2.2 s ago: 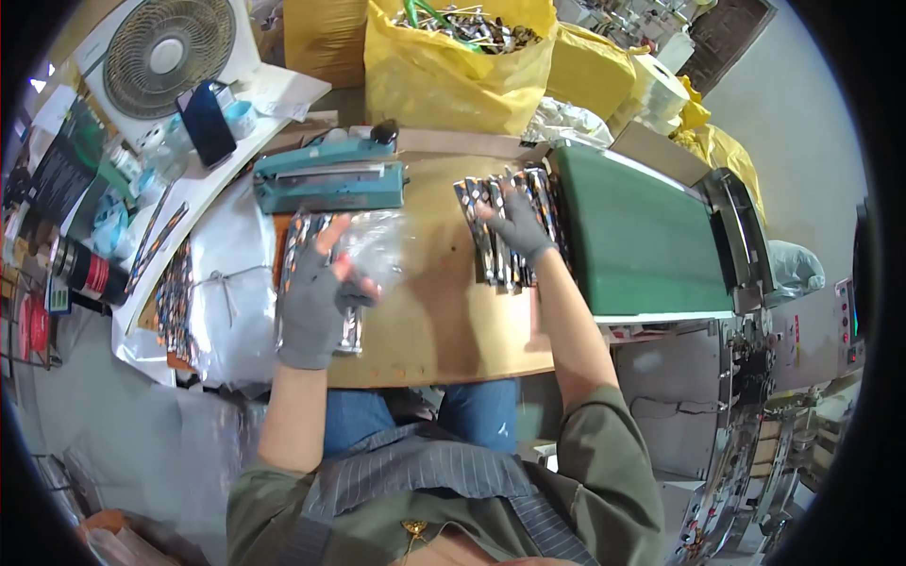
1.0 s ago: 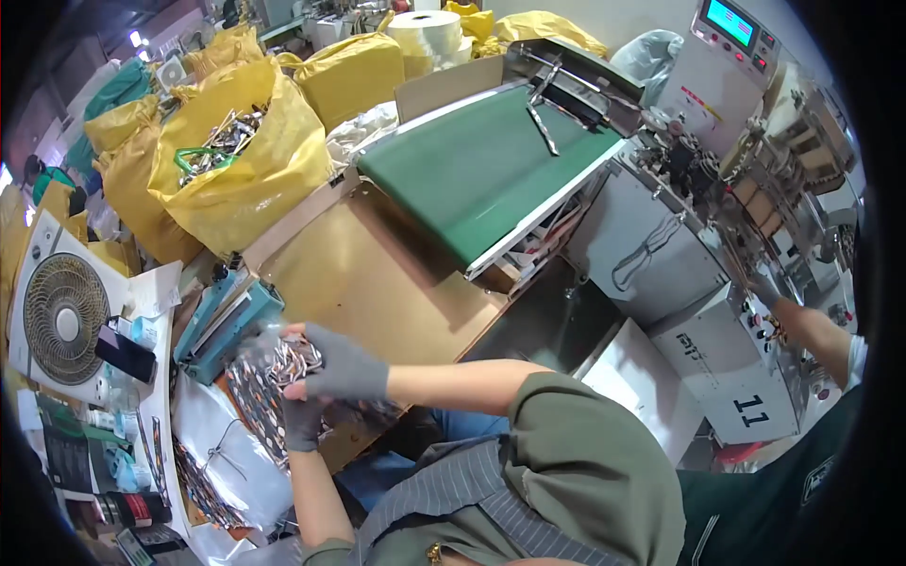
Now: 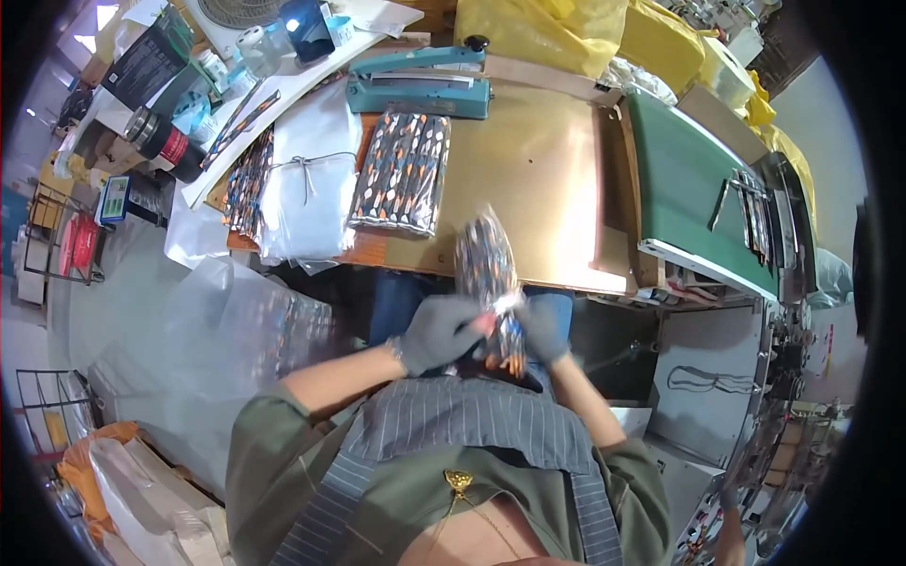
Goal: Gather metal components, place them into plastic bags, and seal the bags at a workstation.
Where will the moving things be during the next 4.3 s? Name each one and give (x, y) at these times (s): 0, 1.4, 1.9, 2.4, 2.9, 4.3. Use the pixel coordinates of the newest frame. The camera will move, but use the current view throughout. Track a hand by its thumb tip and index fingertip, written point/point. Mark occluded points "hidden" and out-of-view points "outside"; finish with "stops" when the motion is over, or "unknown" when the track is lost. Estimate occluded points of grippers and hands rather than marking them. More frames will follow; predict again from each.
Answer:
bundle of patterned wrapped sticks: (491, 297) (451, 168) (428, 155) (417, 159) (415, 143) (412, 150)
small clear plastic bag: (486, 258) (455, 162) (429, 152) (416, 155) (415, 140) (412, 145)
strip of joined patterned wrappers: (722, 198) (722, 198) (722, 198) (722, 198) (545, 116) (438, 139)
left hand: (494, 325)/(476, 324) (469, 148)/(466, 125) (422, 119)/(419, 119) (410, 122)/(408, 120) (430, 153)/(428, 152) (456, 179)/(481, 204)
right hand: (507, 323)/(512, 302) (501, 76)/(511, 93) (467, 57)/(481, 58) (464, 68)/(471, 71) (526, 191)/(535, 188) (540, 226)/(542, 214)

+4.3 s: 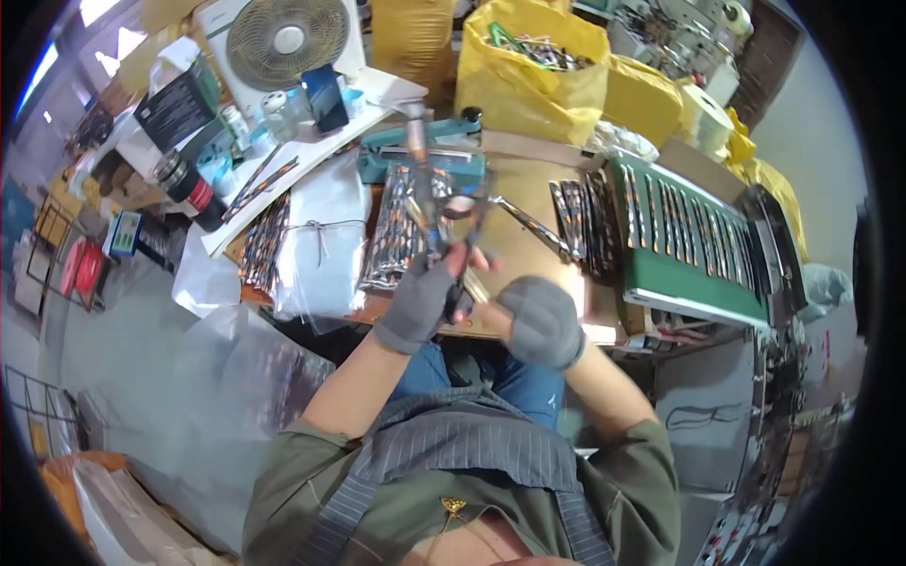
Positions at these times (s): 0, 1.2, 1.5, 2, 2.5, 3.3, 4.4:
strip of joined patterned wrappers: (446, 219) (572, 283) (628, 318) (515, 299) (591, 52) hidden hidden
bare wooden chopsticks: (470, 280) (596, 235) (686, 267) hidden hidden hidden hidden
bundle of patterned wrapped sticks: (587, 222) (587, 222) (587, 222) (587, 222) (587, 222) (587, 222) (563, 234)
left hand: (455, 248)/(476, 269) (529, 302)/(532, 330) (572, 323)/(560, 339) (448, 288)/(450, 282) (566, 24)/(557, 41) (259, 259)/(255, 254) (523, 219)/(505, 232)
right hand: (526, 284)/(526, 274) (608, 316)/(592, 292) (709, 262)/(695, 260) (756, 437)/(757, 438) (736, 437)/(749, 452) (600, 308)/(601, 290) (575, 204)/(609, 208)

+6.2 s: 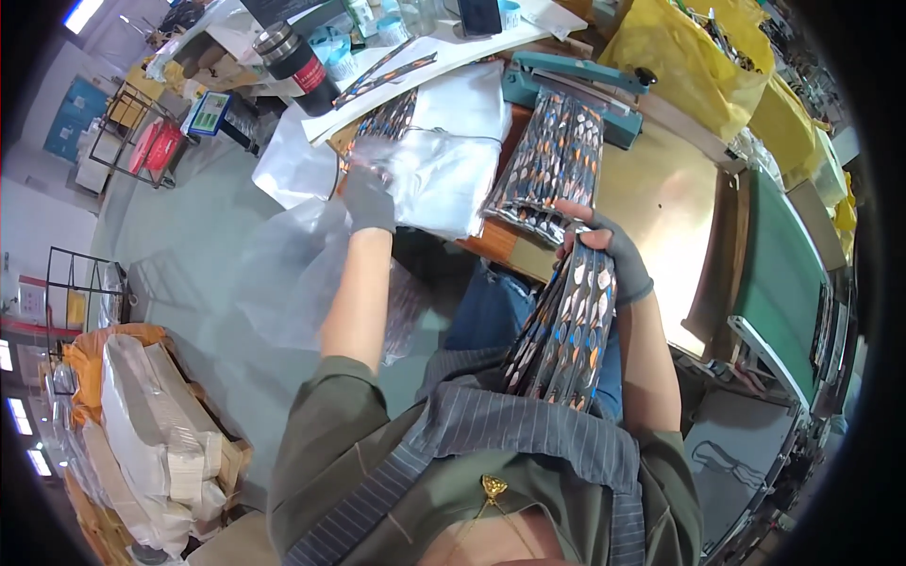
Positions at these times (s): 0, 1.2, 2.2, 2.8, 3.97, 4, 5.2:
bundle of patterned wrapped sticks: (556, 156) (556, 156) (556, 156) (556, 156) (542, 254) (523, 276) hidden
small clear plastic bag: (558, 150) (558, 150) (558, 150) (558, 150) (542, 255) (523, 276) hidden
teal heat sealer lever: (580, 71) (580, 71) (580, 71) (559, 47) (580, 69) stops
bundle of patterned wrapped sticks: (569, 323) (647, 297) (683, 241) (552, 151) (571, 165) (569, 167) (325, 306)
small clear plastic bag: (389, 163) (655, 292) (702, 237) (558, 138) (575, 149) (570, 153) (322, 307)
large translucent plastic bag: (314, 280) (314, 280) (314, 280) (314, 280) (314, 280) (314, 280) (329, 309)
left hand: (373, 167)/(383, 174) (662, 243)/(652, 233) (740, 188)/(744, 156) (565, 117)/(555, 122) (545, 165)/(548, 168) (539, 173)/(538, 171) (255, 363)/(272, 373)
right hand: (583, 232)/(557, 211) (698, 285)/(705, 283) (746, 206)/(744, 220) (603, 27)/(619, 24) (570, 229)/(556, 207) (569, 234)/(553, 210) (381, 278)/(379, 258)

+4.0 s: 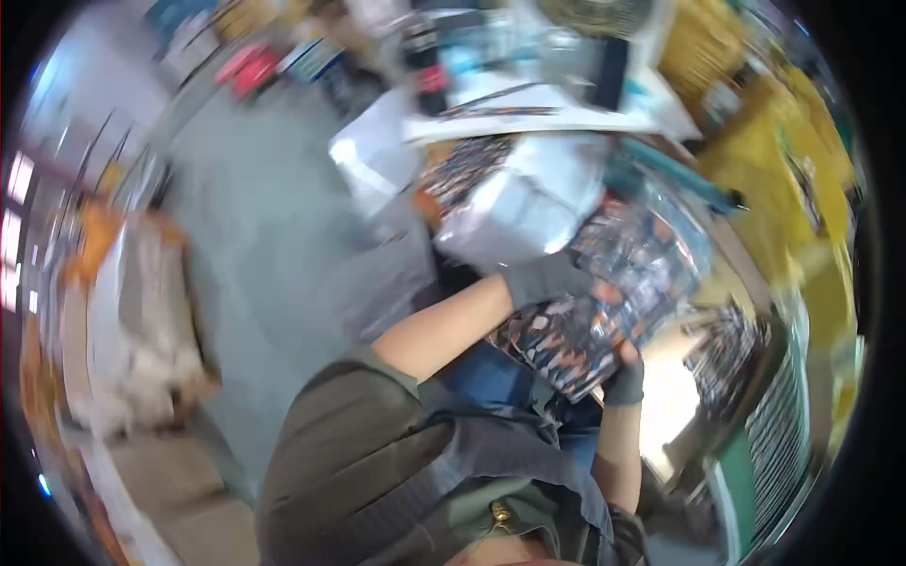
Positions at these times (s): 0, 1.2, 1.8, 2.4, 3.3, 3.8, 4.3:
bundle of patterned wrapped sticks: (630, 269) (357, 304) hidden hidden hidden hidden hidden
small clear plastic bag: (637, 259) (357, 304) hidden hidden hidden hidden hidden
large translucent plastic bag: (385, 276) (370, 309) (352, 313) (375, 306) stops
bundle of patterned wrapped sticks: (725, 357) (725, 357) (725, 357) (725, 357) (725, 357) (725, 357) (711, 344)
small clear plastic bag: hidden hidden hidden (501, 234) (664, 380) (700, 321) (669, 283)
left hand: (607, 271)/(603, 263) (271, 327)/(283, 343) (257, 325)/(261, 337) (492, 229)/(487, 234) (642, 420)/(662, 384) (704, 290)/(714, 271) (702, 314)/(689, 289)
right hand: (608, 330)/(601, 302) (423, 301)/(428, 282) (411, 289)/(411, 276) (598, 428)/(599, 423) (685, 385)/(685, 391) (722, 352)/(732, 349) (741, 327)/(751, 348)

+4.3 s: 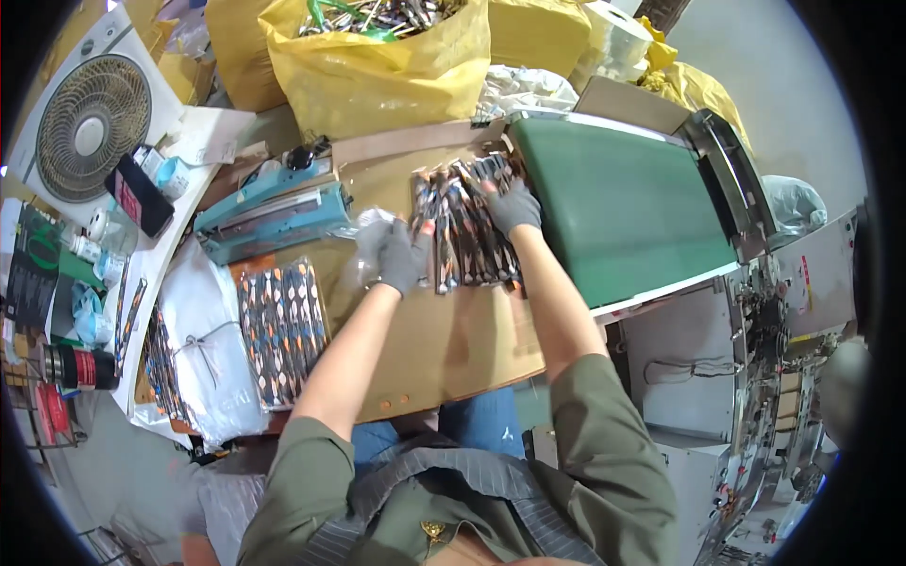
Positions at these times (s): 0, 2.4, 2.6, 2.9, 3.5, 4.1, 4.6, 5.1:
teal heat sealer lever: (259, 190) (259, 190) (259, 190) (259, 190) (259, 190) (212, 203) (265, 192) (251, 191)
sealed pack of patterned sticks: (283, 333) (283, 333) (283, 333) (283, 333) (283, 333) (283, 333) (283, 333) (347, 449)
bundle of patterned wrapped sticks: (470, 226) (424, 295) (420, 265) (436, 293) (323, 389) (285, 291) (300, 270) (350, 372)
small clear plastic bag: (368, 243) (444, 296) (423, 270) (437, 298) (315, 403) (276, 283) (288, 267) (333, 369)
left hand: (423, 228)/(395, 219) (366, 237)/(371, 240) (368, 203)/(390, 225) (366, 254)/(352, 255) (306, 364)/(302, 318) (261, 263)/(262, 261) (284, 288)/(255, 288) (333, 405)/(304, 376)
right hand: (477, 185)/(515, 179) (462, 317)/(474, 296) (499, 266)/(507, 248) (505, 249)/(508, 243) (376, 325)/(400, 324) (247, 147)/(268, 124) (335, 150)/(353, 143) (373, 401)/(376, 375)

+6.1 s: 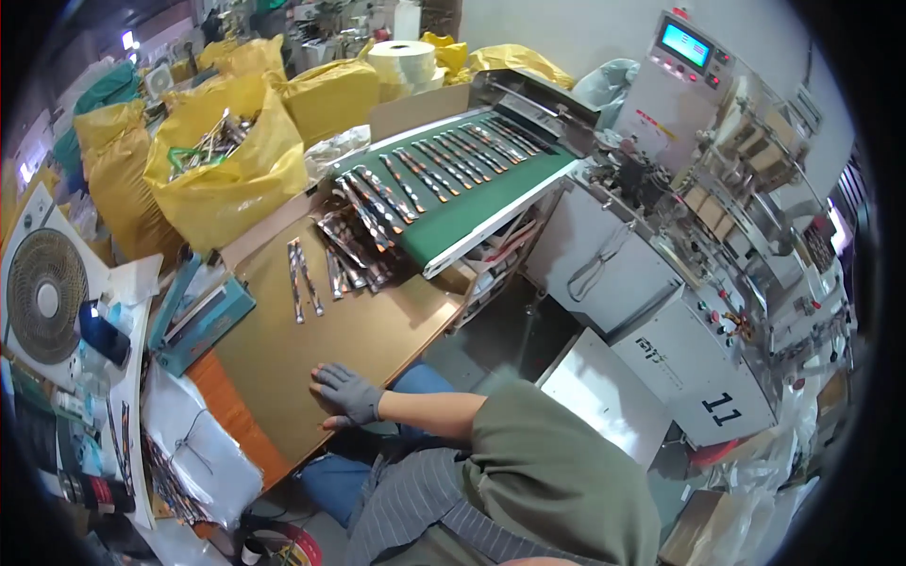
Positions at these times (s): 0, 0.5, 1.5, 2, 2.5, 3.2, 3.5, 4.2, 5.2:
bundle of patterned wrapped sticks: (198, 558) outside hidden hidden hidden hidden hidden hidden hidden
small clear plastic bag: (199, 557) outside hidden hidden hidden hidden hidden hidden hidden
bundle of patterned wrapped sticks: (357, 238) (357, 238) (357, 238) (357, 238) (357, 238) (338, 280) (327, 291) (281, 297) (353, 439)
small clear plastic bag: hidden hidden (162, 473) (279, 287) (259, 277) (252, 281) (252, 281) (252, 281) (278, 396)
right hand: (328, 423)/(314, 383) (342, 404)/(329, 369) (325, 398)/(318, 374) (340, 326)/(333, 306) (499, 155)/(524, 158) (320, 260)/(335, 269) (341, 240)/(367, 216) (309, 330)/(282, 281) (341, 346)/(304, 384)

